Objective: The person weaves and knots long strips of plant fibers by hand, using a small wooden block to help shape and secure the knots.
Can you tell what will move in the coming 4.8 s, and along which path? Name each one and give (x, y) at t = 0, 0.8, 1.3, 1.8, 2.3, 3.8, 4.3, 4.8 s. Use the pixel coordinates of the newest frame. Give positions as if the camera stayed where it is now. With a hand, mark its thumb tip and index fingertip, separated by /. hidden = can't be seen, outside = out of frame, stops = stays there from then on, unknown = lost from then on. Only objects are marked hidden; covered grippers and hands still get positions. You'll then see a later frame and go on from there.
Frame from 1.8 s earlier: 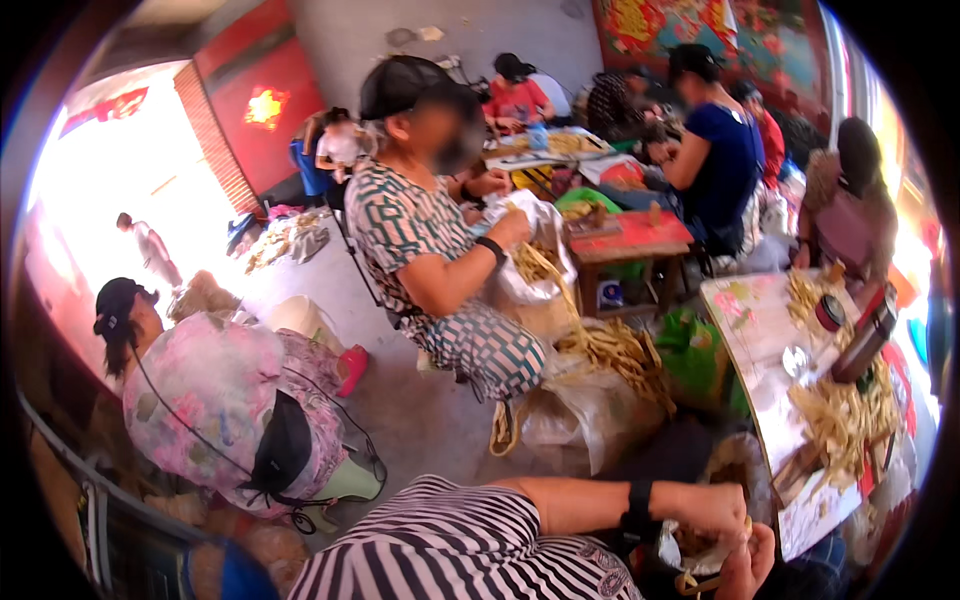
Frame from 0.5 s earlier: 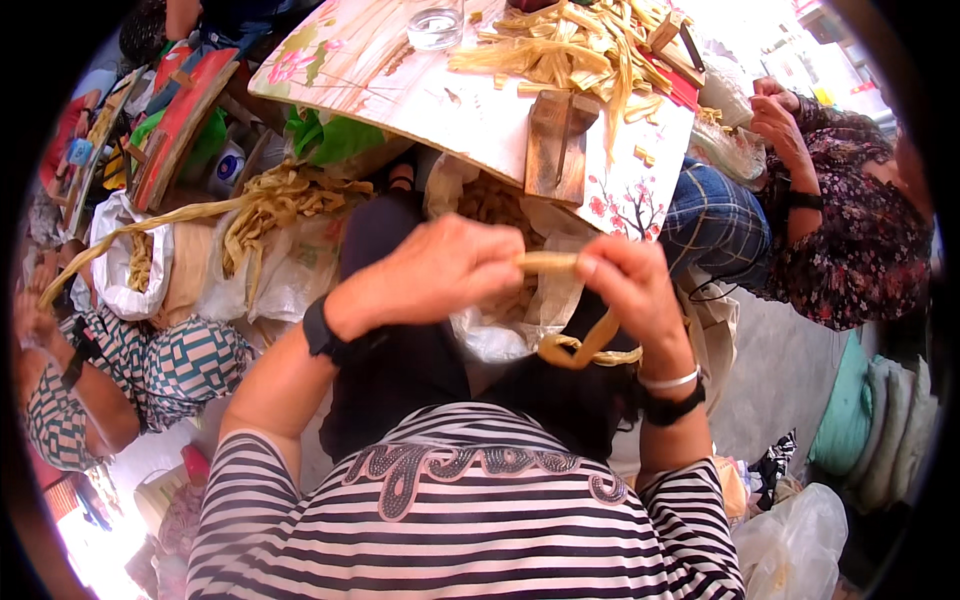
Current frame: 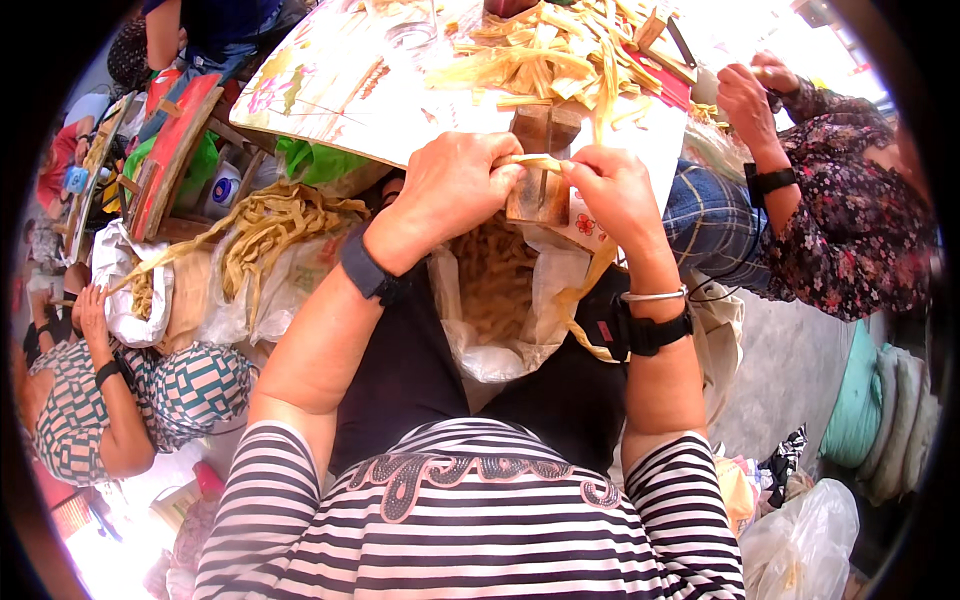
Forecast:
long pale yellow fiber strip: (543, 162) (432, 336) (492, 341) (489, 352) (511, 345) (592, 194) (470, 298) (406, 391)
left hand: (513, 170)/(506, 161) (299, 238)/(349, 217) (454, 340)/(473, 327) (467, 345)/(475, 337) (495, 366)/(483, 351) (503, 206)/(486, 191) (345, 185)/(400, 208) (281, 383)/(342, 287)
right hand: (570, 167)/(577, 171) (478, 343)/(468, 352) (495, 338)/(479, 347) (500, 360)/(490, 350) (540, 345)/(517, 331) (591, 188)/(593, 201) (486, 310)/(493, 314) (461, 393)/(449, 378)

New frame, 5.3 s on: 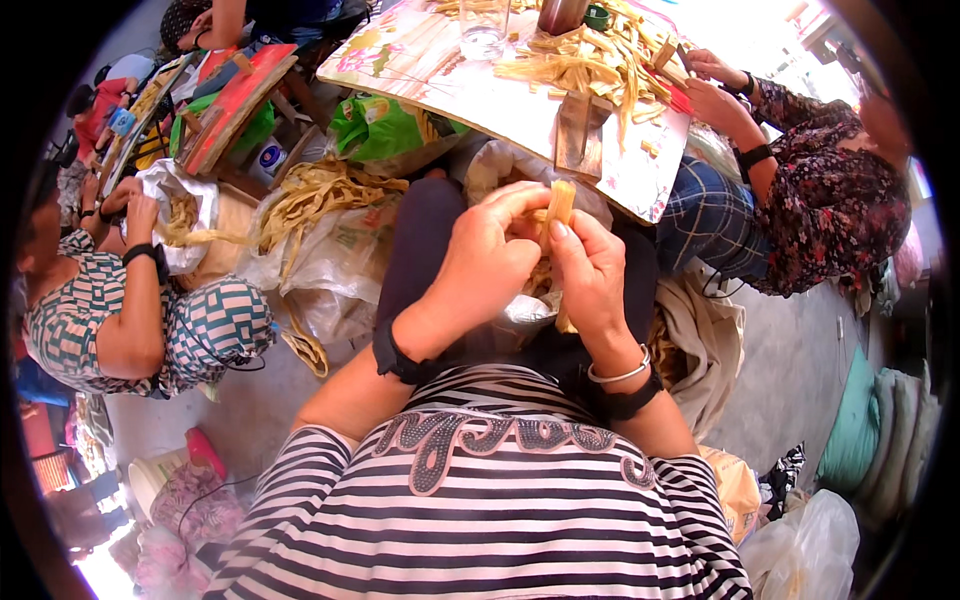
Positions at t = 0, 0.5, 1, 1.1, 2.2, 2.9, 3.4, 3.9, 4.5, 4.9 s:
long pale yellow fiber strip: (558, 213) (544, 255) (559, 245) (560, 246) (570, 286) (586, 139) (624, 228) (521, 190) (548, 247) (544, 253)
left hand: (534, 235)/(552, 208) (529, 254)/(532, 253) (547, 255)/(546, 245) (557, 247)/(546, 260) (551, 296)/(542, 281) (564, 137)/(559, 130) (569, 177)/(550, 163) (442, 85)/(472, 99) (522, 241)/(533, 227) (530, 245)/(536, 239)
right hand: (551, 228)/(538, 230) (555, 254)/(549, 254) (587, 244)/(566, 231) (583, 243)/(561, 242) (579, 281)/(581, 287) (601, 141)/(601, 153) (606, 154)/(597, 172) (549, 215)/(541, 229) (556, 230)/(541, 251) (555, 251)/(546, 260)

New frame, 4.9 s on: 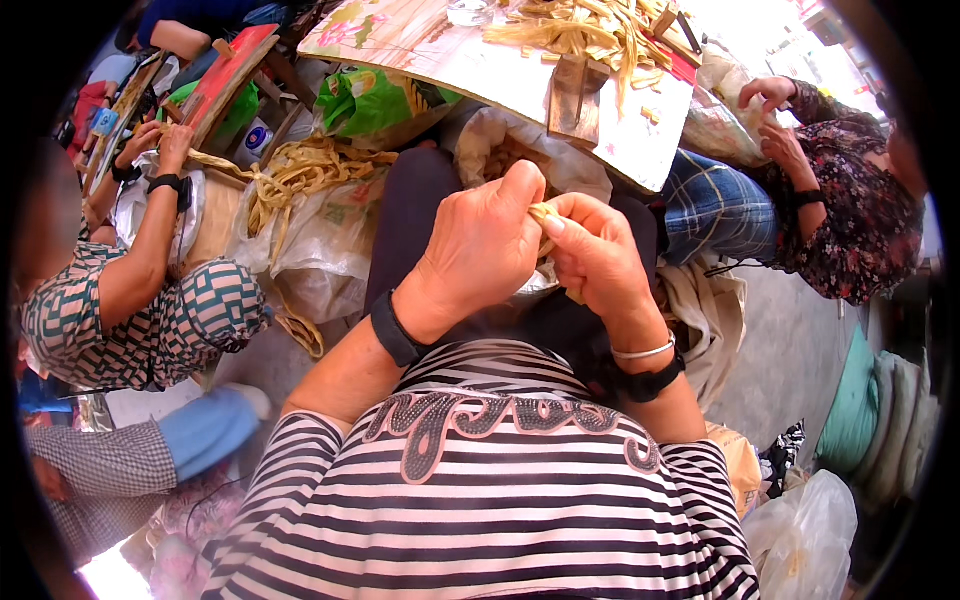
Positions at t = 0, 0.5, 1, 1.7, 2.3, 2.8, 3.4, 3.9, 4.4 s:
long pale yellow fiber strip: (540, 216) (547, 221) (576, 239) (566, 215) (562, 244) (578, 89) (528, 138) (553, 151) (552, 228)
left hand: (525, 208)/(532, 200) (522, 201)/(535, 194) (546, 219)/(541, 206) (513, 187)/(480, 220) (536, 248)/(524, 249) (553, 89)/(551, 84) (519, 111)/(554, 125) (543, 131)/(550, 102) (529, 206)/(537, 200)
right hand: (552, 213)/(542, 223) (568, 205)/(549, 209) (602, 237)/(576, 238) (599, 221)/(597, 227) (584, 236)/(589, 239) (601, 94)/(603, 99) (541, 155)/(531, 164) (560, 178)/(542, 159) (562, 197)/(558, 220)

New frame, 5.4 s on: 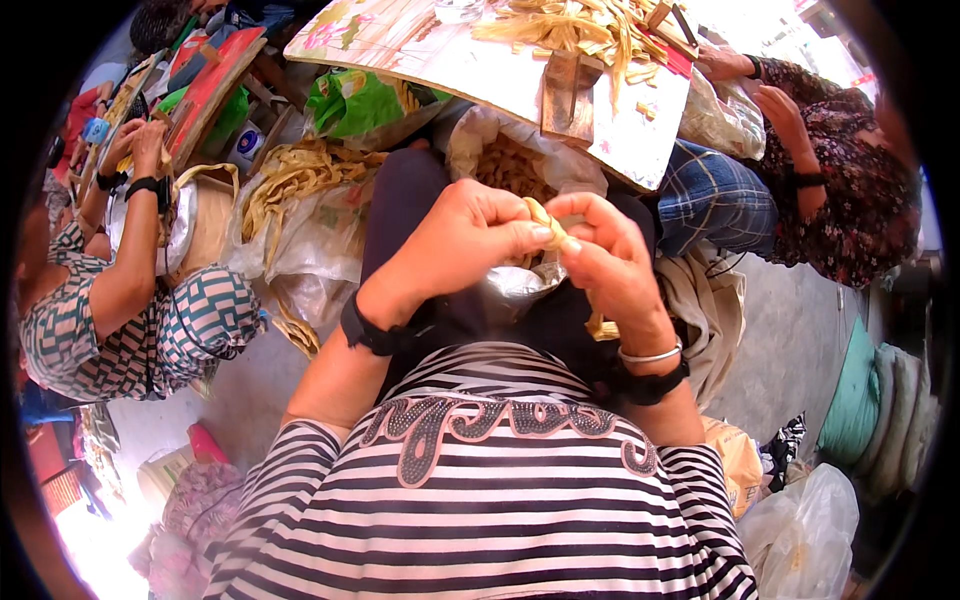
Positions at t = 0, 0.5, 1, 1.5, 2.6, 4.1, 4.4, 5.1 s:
long pale yellow fiber strip: (547, 226) (547, 251) (579, 107) (567, 135) (522, 192) (560, 229) (553, 229) (581, 109)
left hand: (544, 229)/(520, 244) (520, 241)/(510, 217) (555, 112)/(548, 108) (561, 165)/(545, 143) (522, 203)/(542, 168) (531, 211)/(514, 246) (506, 212)/(492, 231) (553, 106)/(549, 99)
right hand: (569, 241)/(555, 226) (564, 252)/(567, 252) (600, 113)/(596, 121) (584, 132)/(573, 150) (521, 208)/(517, 184) (593, 235)/(579, 238) (597, 234)/(595, 243) (605, 113)/(597, 124)

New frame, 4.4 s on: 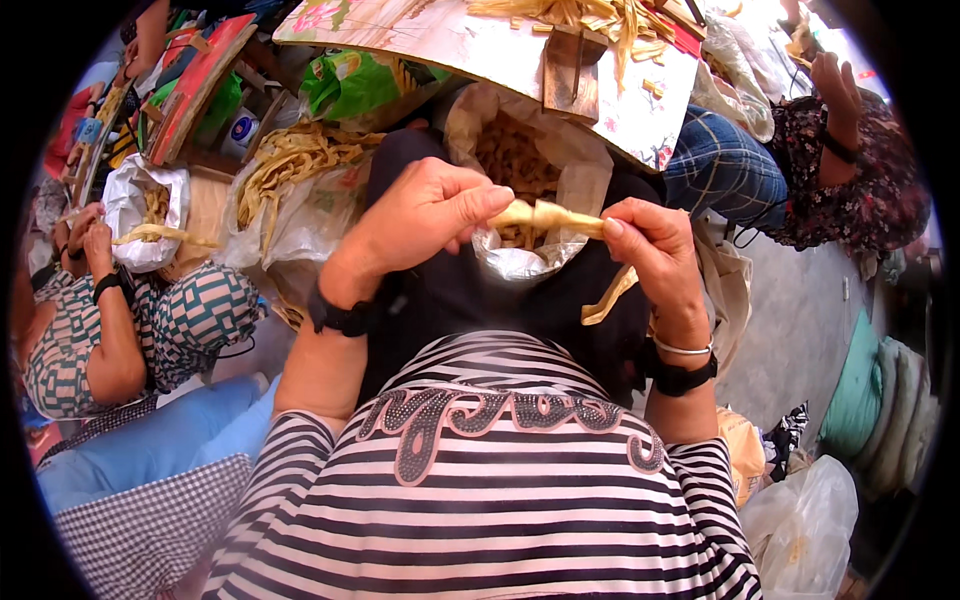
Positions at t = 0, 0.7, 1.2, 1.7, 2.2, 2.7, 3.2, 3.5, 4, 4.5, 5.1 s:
long pale yellow fiber strip: (555, 219) (586, 89) (607, 208) (519, 166) (568, 192) (560, 192) (565, 241) (576, 237) (572, 217) (557, 227) (566, 221)
left hand: (504, 203)/(490, 221) (555, 86)/(550, 78) (566, 151)/(539, 107) (421, 52)/(462, 64) (533, 203)/(550, 176) (520, 215)/(517, 212) (535, 227)/(533, 226) (547, 202)/(543, 198) (573, 223)/(538, 243) (515, 209)/(497, 203) (502, 189)/(476, 235)
right hand: (602, 224)/(600, 234) (611, 94)/(602, 105) (604, 115)/(589, 132) (555, 182)/(527, 198) (570, 189)/(551, 204) (555, 196)/(542, 228) (554, 230)/(552, 227) (608, 239)/(576, 233) (593, 220)/(572, 217) (590, 236)/(586, 243) (601, 223)/(600, 231)

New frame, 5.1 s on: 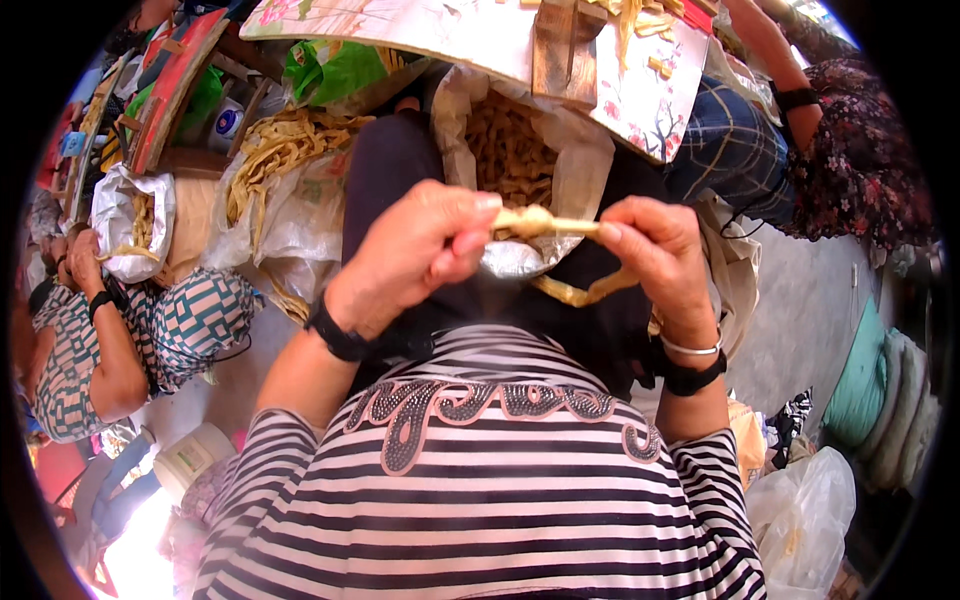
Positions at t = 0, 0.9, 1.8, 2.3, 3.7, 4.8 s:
long pale yellow fiber strip: (558, 226) (628, 183) (507, 231) (588, 193) (564, 234) (575, 286)
left hand: (485, 193)/(456, 247) (485, 70)/(480, 104) (443, 146)/(465, 105) (527, 215)/(566, 172) (563, 230)/(522, 258) (530, 303)/(519, 302)
right hand: (598, 227)/(597, 235) (626, 87)/(632, 96) (540, 227)/(506, 249) (572, 210)/(551, 206) (576, 244)/(561, 227) (641, 303)/(583, 271)

